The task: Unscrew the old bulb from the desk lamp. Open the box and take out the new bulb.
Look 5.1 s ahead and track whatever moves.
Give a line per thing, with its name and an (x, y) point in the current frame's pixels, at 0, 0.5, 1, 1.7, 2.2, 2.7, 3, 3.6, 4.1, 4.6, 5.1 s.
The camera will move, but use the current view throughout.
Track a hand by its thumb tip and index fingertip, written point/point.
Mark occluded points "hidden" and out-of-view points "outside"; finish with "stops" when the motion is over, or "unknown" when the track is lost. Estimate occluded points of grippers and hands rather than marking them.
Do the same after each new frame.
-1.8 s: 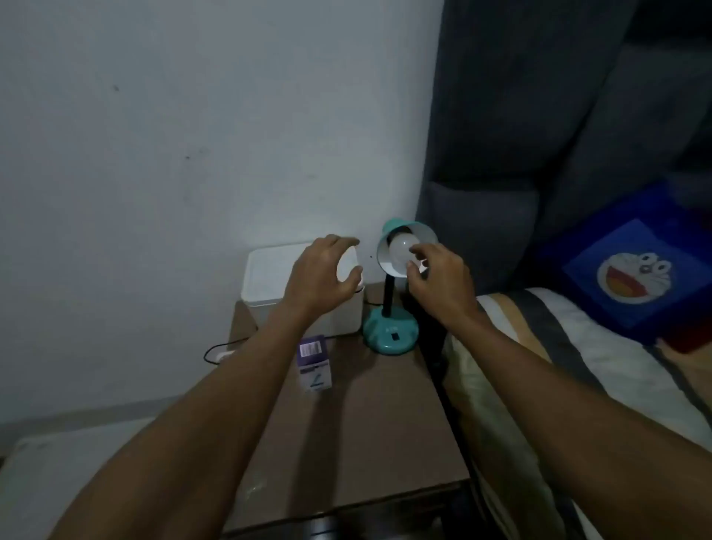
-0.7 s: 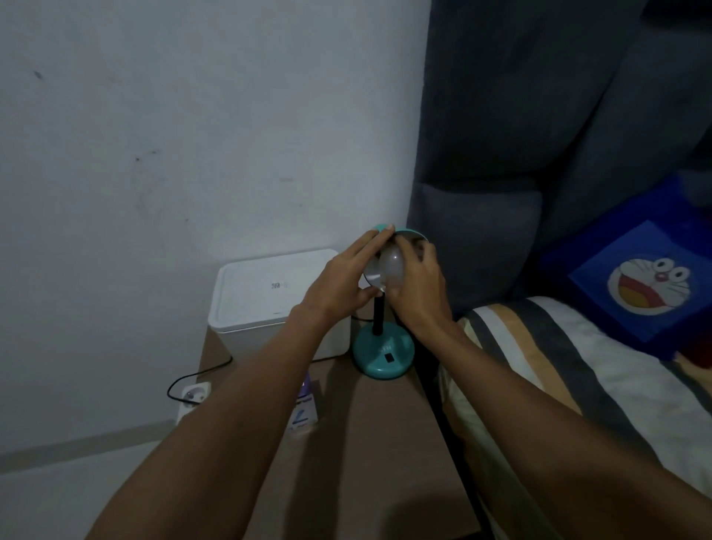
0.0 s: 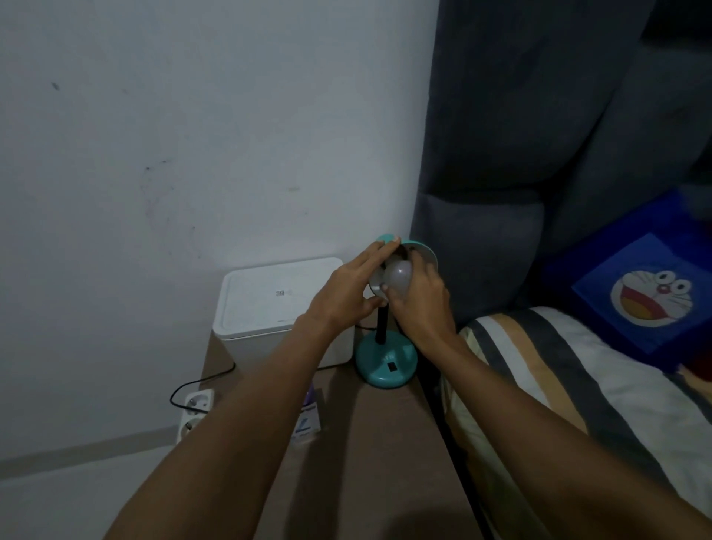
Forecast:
white light bulb: (398, 275) (395, 276) (398, 274) (400, 271) (401, 271) (402, 271) (399, 268) (406, 288) (369, 393) (361, 404) hidden
small purple and white carton: (308, 414) (308, 414) (308, 414) (308, 414) (308, 414) (308, 414) (308, 414) (308, 414) (308, 414) (291, 409) (291, 412)
left hand: (385, 300)/(391, 238) (385, 301)/(390, 238) (386, 299)/(391, 238) (385, 299)/(390, 237) (385, 298)/(392, 237) (384, 299)/(390, 237) (386, 296)/(390, 237) (358, 326)/(341, 261) (320, 429)/(282, 370) (304, 425)/(278, 378) (306, 418)/(280, 373)
right hand: (387, 286)/(405, 255) (392, 291)/(398, 251) (385, 283)/(404, 257) (396, 285)/(403, 253) (391, 282)/(407, 252) (394, 284)/(406, 251) (395, 282)/(398, 246) (390, 299)/(406, 267) (363, 400)/(377, 370) (361, 413)/(371, 386) (309, 387)/(299, 373)

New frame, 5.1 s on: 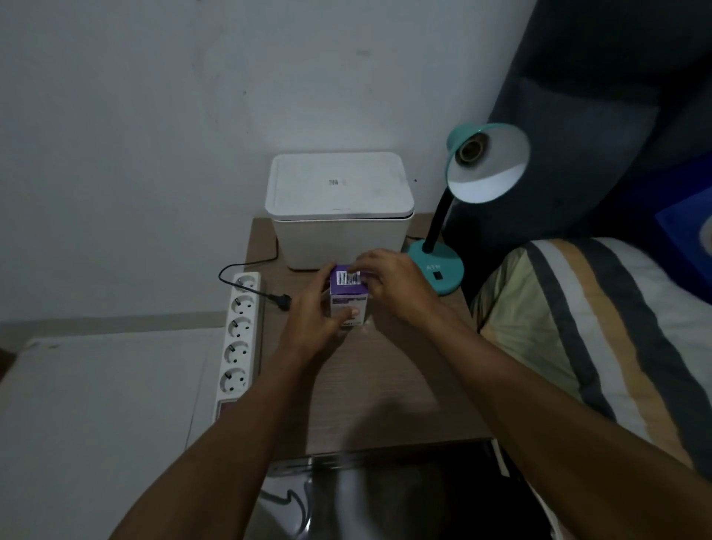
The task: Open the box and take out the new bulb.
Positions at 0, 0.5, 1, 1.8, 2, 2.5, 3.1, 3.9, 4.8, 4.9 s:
white light bulb: hidden hidden (345, 289) (345, 289) (339, 287) (339, 284) (339, 280) (385, 295) (383, 311) (390, 302)
left hand: (355, 307)/(331, 263) (356, 311)/(330, 261) (356, 307)/(325, 253) (351, 311)/(331, 251) (351, 310)/(330, 252) (350, 310)/(330, 254) (350, 311)/(330, 253) (353, 314)/(331, 256) (359, 312)/(331, 255) (363, 311)/(324, 248)
right hand: (363, 277)/(353, 263) (354, 290)/(345, 271) (354, 258)/(348, 249) (344, 280)/(334, 274) (346, 284)/(331, 279) (340, 280)/(331, 282) (339, 282)/(336, 272) (379, 230)/(364, 250) (355, 282)/(374, 268) (382, 268)/(386, 270)

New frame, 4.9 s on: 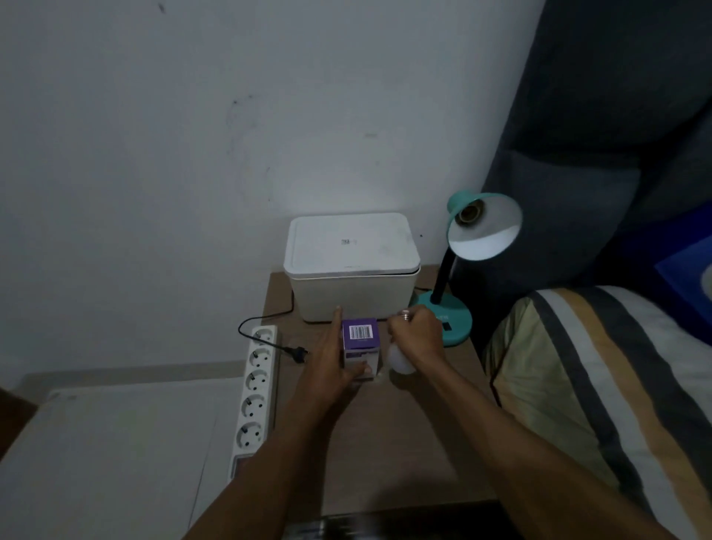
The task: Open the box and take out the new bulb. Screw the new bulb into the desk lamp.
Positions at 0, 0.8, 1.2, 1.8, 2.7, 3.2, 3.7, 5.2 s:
white light bulb: (400, 354) (506, 260) (491, 237) (481, 230) (483, 226) (486, 228) (483, 227) (477, 229)
left hand: (375, 363)/(338, 303) (478, 290)/(458, 204) (476, 263)/(471, 190) (472, 254)/(472, 194) stops
right hand: (392, 321)/(397, 322) (511, 232)/(507, 231) (481, 241)/(503, 220) (475, 246)/(490, 213) (476, 228)/(502, 209) (484, 219)/(508, 210) (488, 216)/(504, 212) (470, 227)/(499, 213)

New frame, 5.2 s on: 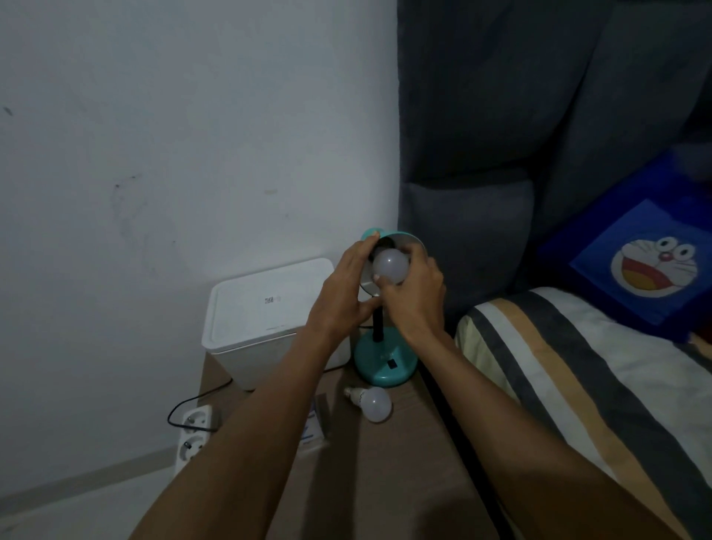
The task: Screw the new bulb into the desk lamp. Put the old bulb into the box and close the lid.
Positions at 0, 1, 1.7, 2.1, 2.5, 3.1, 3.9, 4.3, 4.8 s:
white plastic lid: (270, 301) (270, 301) (270, 301) (270, 301) (270, 301) (270, 301) (271, 300) (258, 290) (256, 396)
left hand: (387, 297)/(372, 237) (384, 296)/(371, 236) (386, 297)/(371, 236) (387, 297)/(371, 236) (385, 296)/(374, 235) (321, 287)/(273, 236) (259, 343)/(227, 301) (248, 338)/(211, 294) (246, 482)/(188, 404)
right hand: (376, 270)/(403, 250) (376, 267)/(405, 251) (378, 256)/(409, 250) (377, 260)/(407, 250) (376, 263)/(398, 248) (310, 255)/(325, 233) (284, 335)/(317, 293) (270, 330)/(312, 275) (281, 470)/(328, 366)

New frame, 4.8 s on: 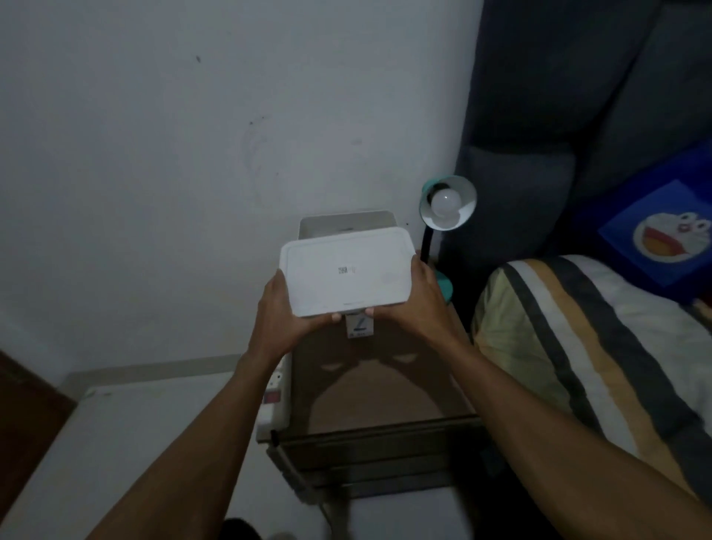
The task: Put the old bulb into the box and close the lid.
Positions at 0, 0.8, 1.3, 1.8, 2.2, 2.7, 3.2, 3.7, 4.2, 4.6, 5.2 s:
white light bulb: (413, 317) (413, 317) (413, 317) (413, 317) (411, 313) (371, 231) (347, 252) (353, 249) hidden hidden hidden
white plastic lid: (347, 271) (369, 386) (372, 384) (374, 389) (374, 389) (374, 389) (374, 389) (374, 389) (372, 386) (373, 380) (351, 260)
left hand: (340, 316)/(305, 265) (372, 437)/(313, 381) (349, 351)/(303, 333) (335, 248)/(288, 221) (339, 251)/(307, 227) (341, 251)/(310, 229) (339, 253)/(311, 231) (342, 278)/(309, 248) (362, 389)/(308, 345) (374, 410)/(320, 366) (339, 288)/(301, 264)
right hand: (365, 310)/(398, 259) (390, 431)/(435, 370) (407, 361)/(426, 348) (401, 313)/(415, 294) (406, 315)/(415, 305) (365, 238)/(376, 221) (346, 248)/(351, 238) (371, 245)/(376, 236) (414, 382)/(420, 361) (411, 392)/(426, 364) (388, 272)/(406, 249)

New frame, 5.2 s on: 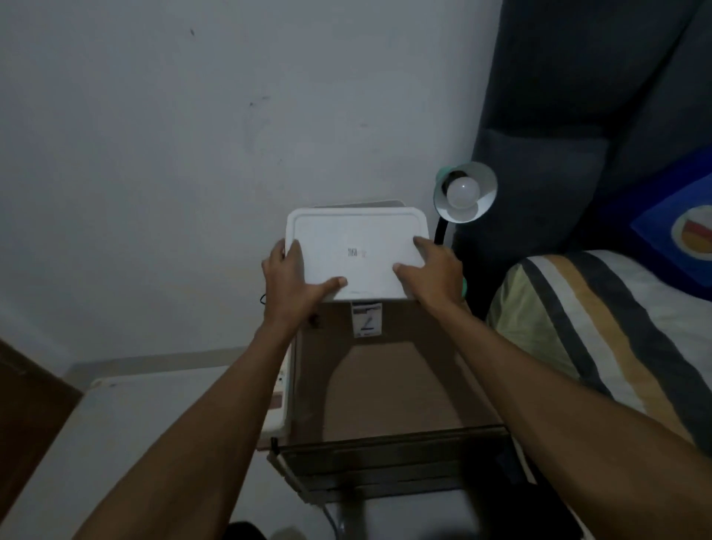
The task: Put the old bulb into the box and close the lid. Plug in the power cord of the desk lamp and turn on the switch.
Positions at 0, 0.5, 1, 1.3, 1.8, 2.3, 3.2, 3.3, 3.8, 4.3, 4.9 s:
white plastic lid: (357, 253) (353, 216) (356, 223) stops
black power plug with cord: (314, 321) (314, 321) (314, 321) (314, 321) (314, 321) (305, 314) (283, 317) (282, 318) stops
left hand: (344, 283)/(303, 256) (343, 229)/(313, 228) (346, 238)/(316, 232) (339, 232)/(311, 230) (297, 317)/(266, 291) (301, 344)/(277, 309) (297, 348)/(276, 310) (296, 347)/(275, 310) (296, 349)/(274, 316) (372, 378)/(366, 352) (440, 300)/(423, 286)
right hand: (396, 266)/(417, 241) (379, 218)/(396, 210) (386, 224)/(400, 222) (383, 218)/(391, 208) (300, 290)/(299, 282) (306, 314)/(296, 317) (275, 316)/(273, 314) (275, 317)/(275, 316) (274, 320)/(278, 316) (387, 370)/(386, 370) (449, 305)/(454, 295)

